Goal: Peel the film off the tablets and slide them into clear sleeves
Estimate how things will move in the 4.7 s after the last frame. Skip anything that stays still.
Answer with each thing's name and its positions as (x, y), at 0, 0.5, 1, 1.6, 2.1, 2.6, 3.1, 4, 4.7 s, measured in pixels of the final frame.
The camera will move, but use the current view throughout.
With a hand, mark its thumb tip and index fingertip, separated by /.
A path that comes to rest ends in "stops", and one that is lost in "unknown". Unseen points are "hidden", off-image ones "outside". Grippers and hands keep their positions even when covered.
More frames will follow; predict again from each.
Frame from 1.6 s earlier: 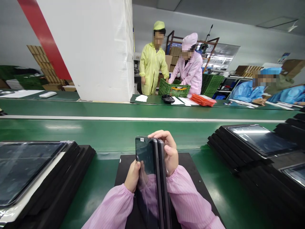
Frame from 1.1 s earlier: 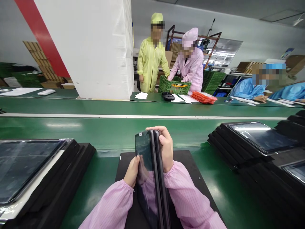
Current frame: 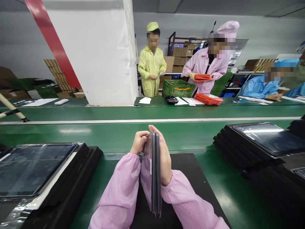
grey tablet: (158, 172) (165, 166) (167, 167) (167, 167) (166, 169) (170, 184) (156, 197) (155, 174) (150, 179)
grey tablet with white label: (150, 172) (155, 166) (156, 166) (157, 166) (155, 167) (157, 183) (148, 199) (146, 175) (142, 180)
left hand: (146, 136)/(148, 142) (150, 133)/(149, 140) (152, 134)/(149, 141) (152, 133)/(151, 140) (150, 135)/(150, 142) (149, 141)/(151, 144) (134, 138)/(142, 148) (141, 128)/(137, 139) (139, 128)/(140, 139)
right hand: (161, 137)/(152, 127) (165, 131)/(155, 128) (166, 131)/(156, 128) (167, 131)/(157, 128) (166, 133)/(153, 128) (161, 192)/(154, 154) unknown

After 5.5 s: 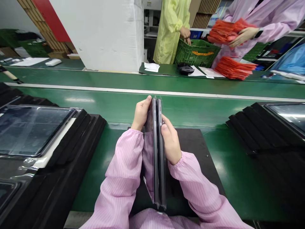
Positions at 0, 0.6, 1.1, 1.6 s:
grey tablet: (161, 153) (163, 153) (163, 152) (162, 160)
grey tablet with white label: (152, 153) (152, 153) (152, 152) (153, 159)

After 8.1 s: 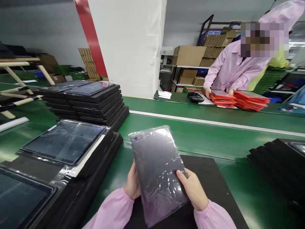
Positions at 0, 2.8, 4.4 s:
grey tablet: (158, 174) (164, 171) (166, 178)
clear plastic sleeve: (158, 174) (164, 171) (166, 178)
right hand: (173, 168)/(170, 170) (178, 184)/(178, 174) (209, 212)/(204, 201)

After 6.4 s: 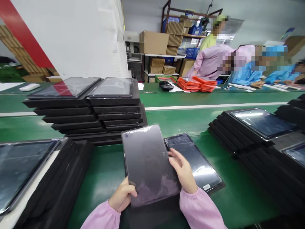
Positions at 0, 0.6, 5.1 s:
grey tablet: (150, 165) (171, 175) hidden
stack of black foam trays with tablets: (266, 153) (266, 153) outside
left hand: (135, 196)/(140, 177) (136, 174)/(146, 165) (222, 133)/(223, 136)
right hand: (168, 159)/(165, 153) (170, 172)/(164, 166) outside

